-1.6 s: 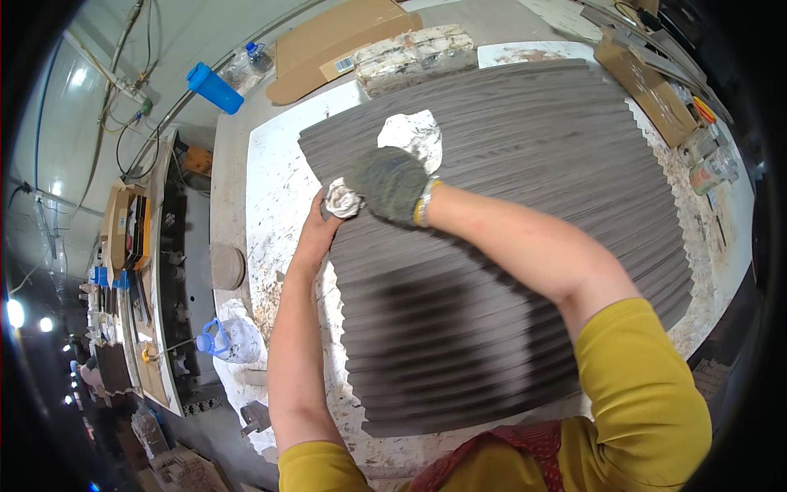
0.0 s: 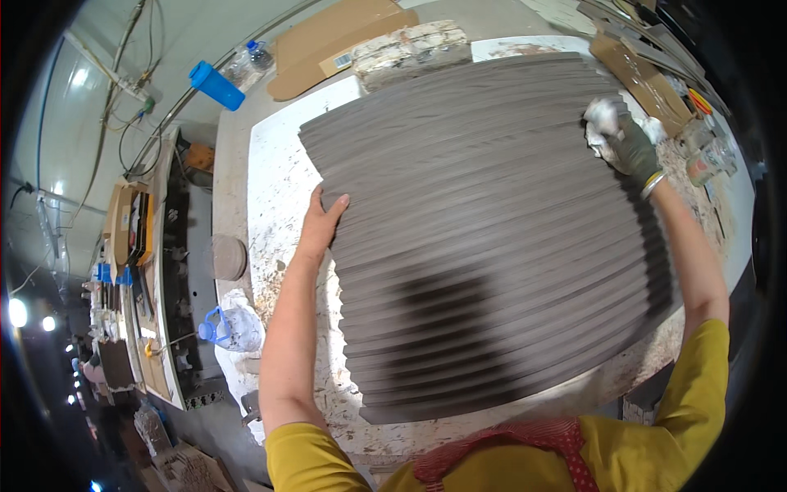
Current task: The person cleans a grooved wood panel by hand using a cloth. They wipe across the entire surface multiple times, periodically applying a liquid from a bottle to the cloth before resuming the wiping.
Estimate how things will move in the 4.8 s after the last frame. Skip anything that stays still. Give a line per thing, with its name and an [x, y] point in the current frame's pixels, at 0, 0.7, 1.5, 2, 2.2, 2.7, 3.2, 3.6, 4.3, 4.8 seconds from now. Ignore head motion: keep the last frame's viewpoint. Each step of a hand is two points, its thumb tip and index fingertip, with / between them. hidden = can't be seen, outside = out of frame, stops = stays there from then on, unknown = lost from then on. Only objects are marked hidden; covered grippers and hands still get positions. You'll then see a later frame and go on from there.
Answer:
stained white cloth: [609, 129] [556, 132] [438, 112] [365, 133] [330, 145] [631, 108] [610, 102] [615, 96] [579, 155] [578, 140]
gray grooved wood panel: [486, 221] [486, 221] [486, 221] [486, 221] [486, 221] [487, 217] [476, 215] [479, 215] [468, 225] [475, 222]
left hand: [348, 197]/[322, 187] [351, 206]/[326, 196] [343, 199]/[323, 189] [354, 195]/[328, 186] [350, 198]/[323, 186] [325, 190]/[309, 186] [328, 193]/[309, 189] [333, 190]/[310, 184] [335, 285]/[334, 284] [242, 379]/[246, 389]
right hand: [606, 142]/[606, 125] [543, 148]/[537, 126] [419, 137]/[416, 127] [339, 166]/[344, 157] [320, 153]/[317, 138] [635, 86]/[630, 85] [613, 91]/[613, 86] [618, 86]/[614, 82] [583, 162]/[586, 132] [582, 145]/[584, 119]

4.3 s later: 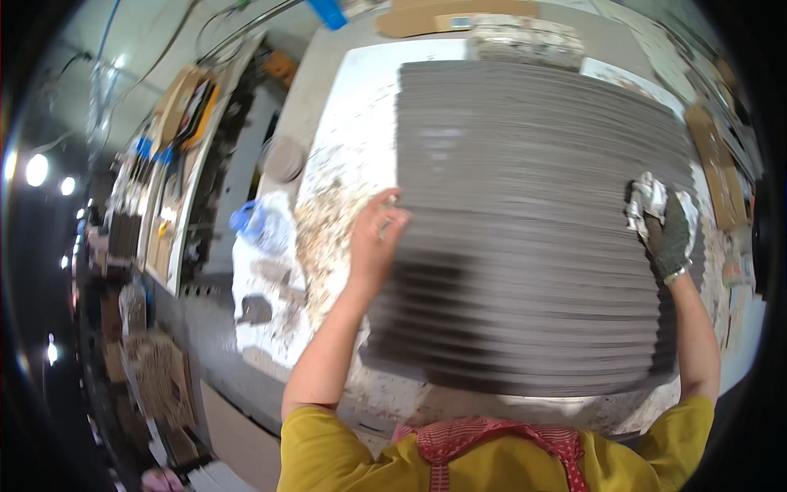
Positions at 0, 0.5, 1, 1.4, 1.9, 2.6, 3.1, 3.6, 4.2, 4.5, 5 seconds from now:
small gray sanding block: [271, 271] [271, 271] [269, 267] [350, 146] [427, 103] [450, 100] [459, 100] [473, 97] [383, 91] [325, 150] [322, 192]
left hand: [399, 213]/[398, 212] [260, 270]/[258, 282] [267, 260]/[245, 259] [349, 161]/[343, 128] [415, 108]/[425, 92] [433, 108]/[448, 90] [438, 102]/[457, 91] [455, 99]/[468, 90] [369, 105]/[372, 83] [317, 167]/[312, 139] [319, 207]/[313, 181]

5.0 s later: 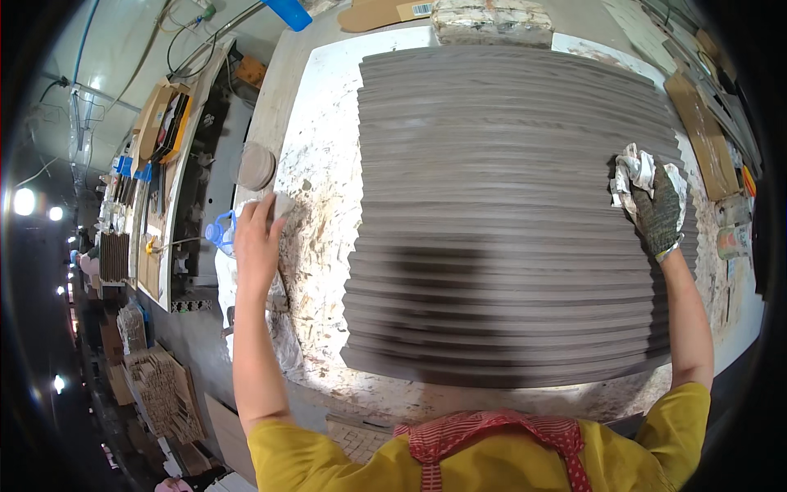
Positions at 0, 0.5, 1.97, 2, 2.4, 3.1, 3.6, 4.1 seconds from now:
stained white cloth: [639, 180] [637, 178] [569, 111] [557, 110] [408, 100] [450, 93] [499, 93] [559, 73]
small gray sanding block: [279, 205] [433, 101] [270, 285] stops
left hand: [280, 220]/[271, 195] [420, 109]/[432, 88] [387, 141]/[360, 124] [390, 141]/[364, 124] [392, 143]/[368, 129] [378, 143]/[357, 127] [376, 140]/[356, 125] [401, 131]/[372, 90]
right hand: [640, 186]/[647, 160] [633, 184]/[641, 168] [571, 118]/[566, 86] [560, 116]/[552, 86] [385, 113]/[378, 99] [425, 109]/[425, 97] [477, 115]/[481, 98] [539, 79]/[549, 54]

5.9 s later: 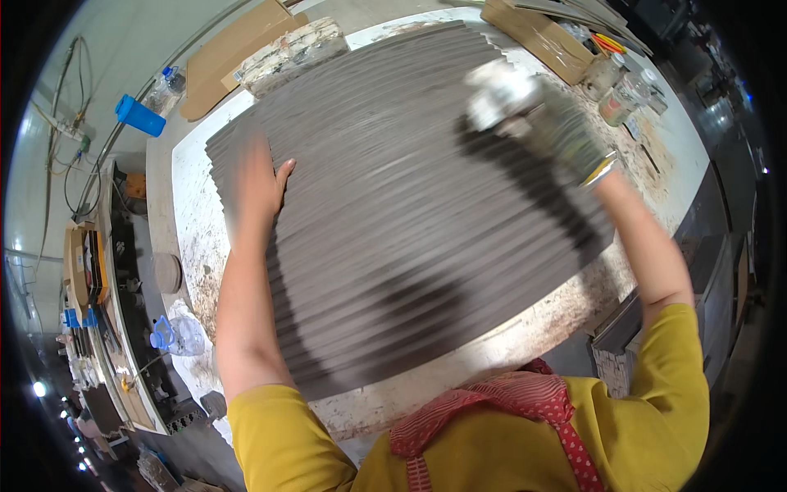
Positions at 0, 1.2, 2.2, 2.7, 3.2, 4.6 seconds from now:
stained white cloth: [504, 96] [461, 265] [608, 171] [611, 181] [614, 181] [662, 252]
gray grooved wood panel: [406, 197] [406, 197] [406, 197] [401, 187] [443, 218] [499, 246]
left hand: [290, 164]/[263, 143] [394, 366]/[353, 318] [358, 147]/[340, 122] [378, 62]/[351, 62] [401, 106]/[391, 109] [422, 324]/[421, 318]
right hand: [493, 124]/[496, 95] [480, 289]/[468, 274] [614, 186]/[623, 168] [617, 194]/[628, 178] [616, 198]/[622, 178] [684, 250]/[676, 229]

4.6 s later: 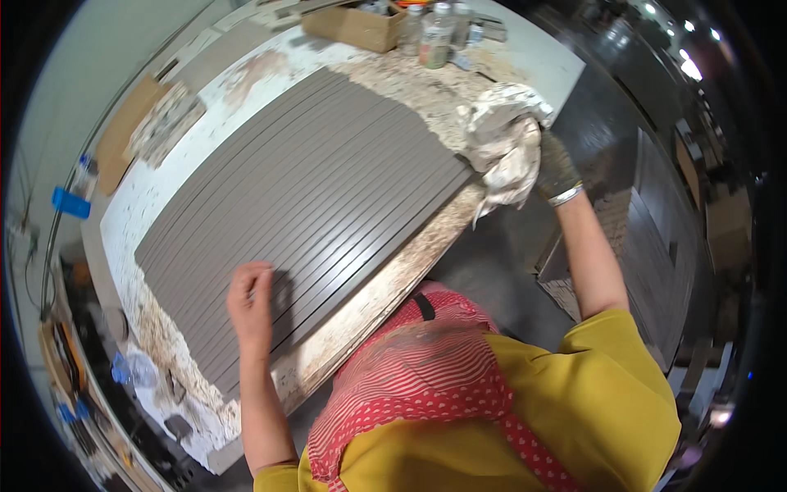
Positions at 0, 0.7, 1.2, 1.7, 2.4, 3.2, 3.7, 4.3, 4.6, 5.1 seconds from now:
stained white cloth: [507, 141] [495, 161] [529, 196] [556, 199] [486, 215] [501, 206] [445, 242] [385, 247] [459, 214] [443, 212]
left hand: [267, 273]/[268, 270] [468, 84]/[479, 92] [483, 70]/[471, 69] [512, 192]/[504, 193] [505, 176]/[501, 156] [497, 202]/[485, 182] [308, 338]/[273, 295] [301, 334]/[275, 298] [301, 339]/[275, 300] [299, 341]/[273, 302]
right hand: [532, 128]/[512, 114] [539, 184]/[527, 169] [599, 156]/[571, 141] [616, 188]/[602, 150] [557, 209]/[548, 192] [555, 186]/[549, 160] [449, 256]/[435, 241] [364, 282]/[361, 261] [430, 226]/[425, 197] [421, 220]/[418, 204]

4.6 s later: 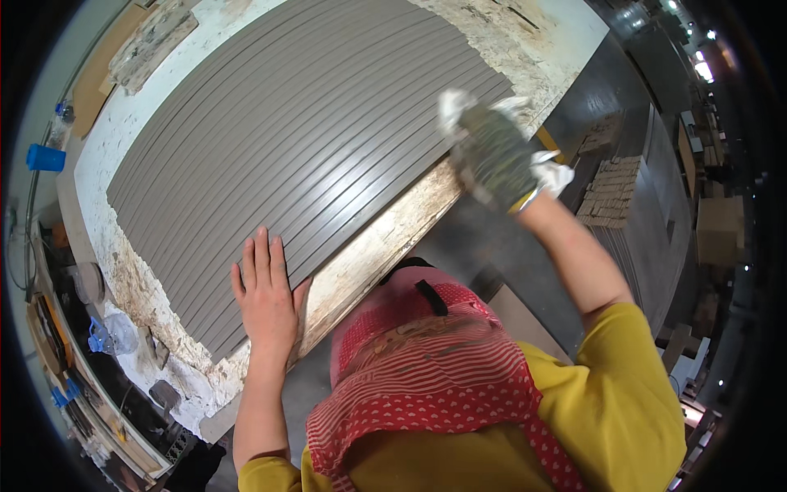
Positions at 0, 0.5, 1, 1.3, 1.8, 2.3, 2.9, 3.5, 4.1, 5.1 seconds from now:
stained white cloth: [492, 138] [475, 133] [517, 107] [444, 103] [434, 134] [380, 183] [359, 205] [396, 184] [419, 163] [271, 272]
left hand: [302, 284]/[271, 238] [299, 287]/[268, 241] [298, 288]/[267, 243] [294, 292]/[262, 251] [296, 292]/[263, 248] [306, 285]/[272, 241] stops
right hand: [457, 149]/[453, 117] [451, 140]/[446, 123] [517, 99]/[513, 79] [438, 150]/[436, 129] [441, 162]/[427, 134] [362, 235]/[326, 197] [347, 245]/[319, 209] [407, 162]/[401, 157] [403, 182]/[398, 159] [273, 313]/[251, 298]

